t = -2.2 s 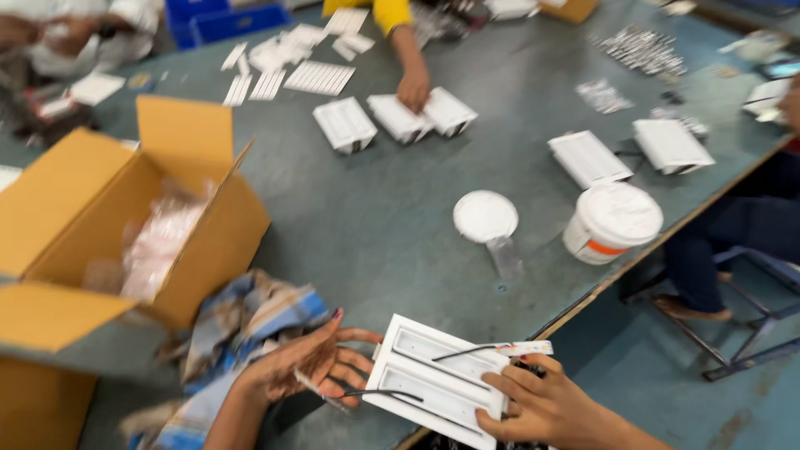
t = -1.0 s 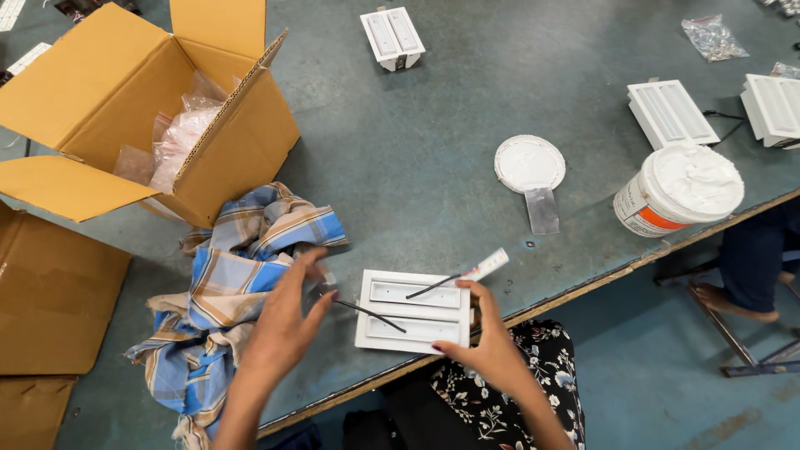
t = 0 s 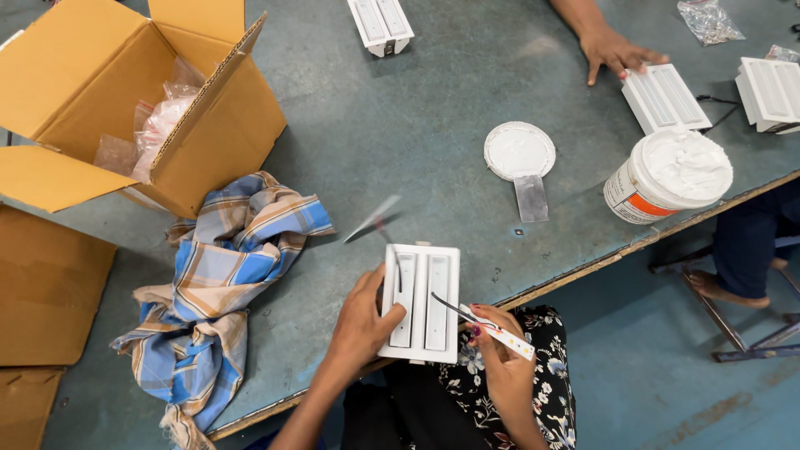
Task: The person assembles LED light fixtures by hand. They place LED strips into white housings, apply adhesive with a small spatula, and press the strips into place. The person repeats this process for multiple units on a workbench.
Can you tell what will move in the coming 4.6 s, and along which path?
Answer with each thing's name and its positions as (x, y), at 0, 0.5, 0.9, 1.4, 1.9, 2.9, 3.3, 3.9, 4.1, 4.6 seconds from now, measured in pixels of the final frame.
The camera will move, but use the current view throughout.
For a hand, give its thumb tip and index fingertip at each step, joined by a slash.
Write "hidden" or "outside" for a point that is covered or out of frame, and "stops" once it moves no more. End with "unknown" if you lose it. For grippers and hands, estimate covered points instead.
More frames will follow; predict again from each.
white two-channel light housing: (420, 302) (409, 310) (408, 309) (389, 313) (387, 287) (393, 290) (401, 293) (398, 284) (397, 293) (403, 311)
white wired LED strip: (499, 333) (495, 330) (494, 334) (437, 311) (423, 287) (469, 337) (375, 377) hidden hidden hidden
white wired LED strip: (372, 217) (403, 222) (389, 220) (451, 270) (406, 297) (324, 346) (358, 236) (394, 207) (397, 216) (400, 233)
left hand: (397, 307)/(390, 263) (391, 297)/(388, 273) (387, 298)/(391, 268) (393, 295)/(423, 287) (399, 282)/(412, 248) (362, 270)/(370, 271) (414, 239)/(398, 249) (342, 349)/(331, 318) (355, 346)/(346, 325) (380, 336)/(382, 329)
right hand: (477, 327)/(475, 308) (480, 323)/(477, 304) (490, 332)/(485, 311) (438, 324)/(437, 309) (419, 300)/(423, 289) (413, 283)/(424, 289) (415, 319)/(408, 324) (439, 303)/(424, 316) (437, 317)/(422, 331) (445, 339)/(433, 352)

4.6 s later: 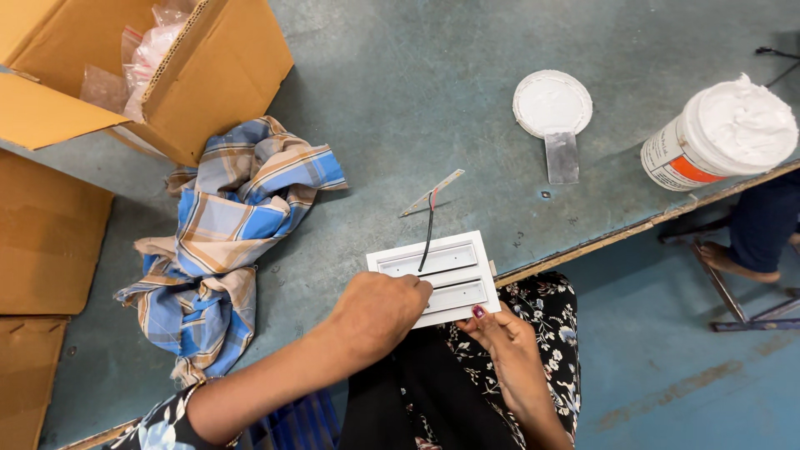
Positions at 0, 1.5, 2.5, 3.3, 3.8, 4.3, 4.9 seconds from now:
white two-channel light housing: (434, 280) (427, 286) (432, 272) (439, 265) (440, 263) (431, 264) (424, 255)
white wired LED strip: hidden (352, 265) (373, 333) (398, 296) (436, 316) (442, 251) (444, 253)
white wired LED strip: (432, 193) (442, 208) (446, 210) (457, 209) (453, 197) (461, 202) (454, 188)
left hand: (411, 307)/(413, 299) (417, 297)/(419, 293) (402, 302)/(410, 290) (388, 272)/(434, 243) (400, 307)/(414, 286) (418, 261)/(419, 251) (416, 260)/(420, 255)
right hand: (480, 312)/(466, 325) (482, 306)/(465, 316) (488, 298)/(475, 319) (492, 292)/(471, 297) (495, 276)/(475, 278) (489, 292)/(471, 303) (484, 272)/(504, 248)

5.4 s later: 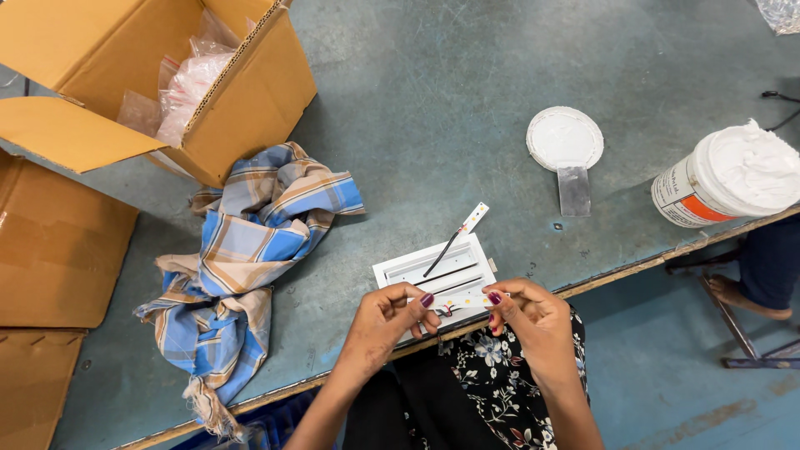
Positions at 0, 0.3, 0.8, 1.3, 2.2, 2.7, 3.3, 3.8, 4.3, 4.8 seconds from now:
white wired LED strip: (458, 300) (457, 308) (462, 312) (469, 314) stops
flat metal spatula: (574, 191) (574, 191) (574, 191) (587, 185) (766, 155) (786, 151) (777, 147) outside outside (795, 147)
left hand: (425, 301)/(433, 306) (425, 317)/(437, 302) (442, 328)/(449, 306) (448, 330)/(455, 308) stops
right hand: (495, 298)/(486, 291) (504, 319)/(496, 307) (555, 241)/(556, 225) (566, 185)/(602, 170) (772, 135)/(785, 132) (784, 133)/(796, 111) (788, 116)/outside outside outside (795, 123)/outside

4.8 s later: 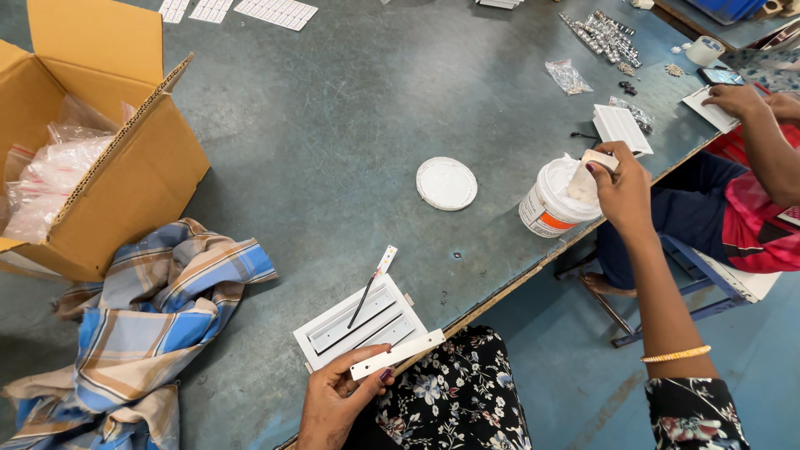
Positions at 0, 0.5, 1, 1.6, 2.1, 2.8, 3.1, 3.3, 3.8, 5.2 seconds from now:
flat metal spatula: (590, 176) (592, 172) (589, 185) (449, 324) (426, 346) (432, 356) (427, 352) (428, 353) (429, 344) (447, 318)
left hand: (383, 374)/(384, 350) (384, 374)/(386, 349) (382, 369)/(384, 346) (392, 361)/(387, 338) (396, 366)/(390, 343) stops
right hand: (585, 160)/(596, 148) (585, 159)/(595, 148) (597, 171)/(616, 167) (484, 346)/(466, 332) (454, 366)/(433, 354) (464, 375)/(437, 358) (459, 370)/(431, 353) (464, 375)/(435, 354) (470, 369)/(437, 345) (483, 338)/(453, 317)

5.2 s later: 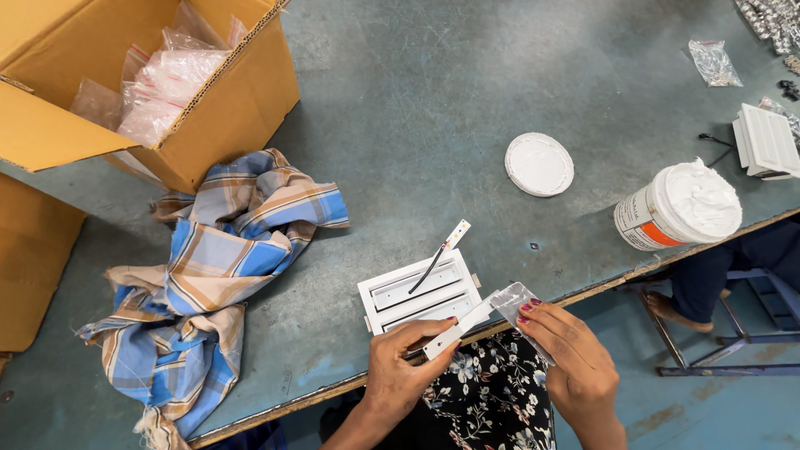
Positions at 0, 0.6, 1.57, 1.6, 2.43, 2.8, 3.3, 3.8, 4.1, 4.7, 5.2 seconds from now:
white wired LED strip: (462, 325) (463, 323) (467, 315) (467, 316) (471, 314) stops
flat metal spatula: (522, 316) (528, 322) (472, 362) (472, 362) (472, 355) (477, 358) (476, 349) (481, 344) (490, 352) (484, 351) (484, 345)
left hand: (453, 348)/(451, 322) (454, 345)/(452, 320) (460, 341)/(453, 315) (462, 341)/(453, 315) (468, 338)/(459, 314) stops
right hand: (556, 346)/(529, 316) (561, 353)/(535, 324) (492, 382)/(481, 363) (490, 383)/(480, 364) (498, 380)/(478, 359) (508, 388)/(488, 362) (516, 369)/(485, 349) (525, 369)/(491, 344) (540, 377)/(502, 350) (530, 381)/(497, 350) (539, 377)/(500, 347)

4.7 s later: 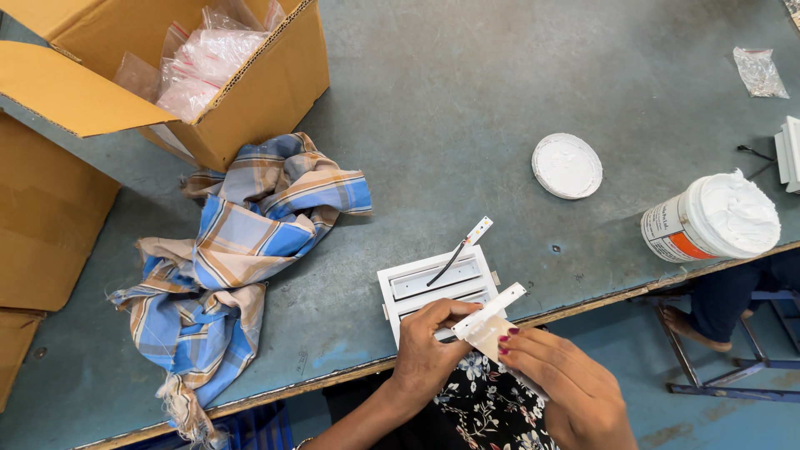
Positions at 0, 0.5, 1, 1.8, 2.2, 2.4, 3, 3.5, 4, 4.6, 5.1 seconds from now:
white wired LED strip: (489, 311) (489, 311) (494, 291) (492, 301) (494, 317) (488, 326) (487, 331) (489, 329) stops
flat metal spatula: (500, 346) (500, 340) (492, 316) (525, 319) (546, 327) (533, 340) (512, 353) (494, 356) (507, 369) (502, 368) (497, 353)
left hand: (484, 332)/(477, 309) (485, 334)/(479, 311) (483, 310)/(478, 285) (486, 314)/(478, 305) (477, 319)/(476, 309) (474, 329)/(469, 322) (478, 337)/(468, 334) (483, 338)/(469, 332) (483, 335)/(471, 328) stops
right hand: (545, 379)/(514, 346) (554, 377)/(517, 343) (498, 312)/(459, 293) (572, 336)/(534, 306) (587, 358)/(563, 325) (569, 368)/(547, 338) (557, 392)/(524, 353) (531, 393)/(506, 359) (521, 397)/(517, 372) (542, 407)/(515, 373) (538, 388)/(509, 357)

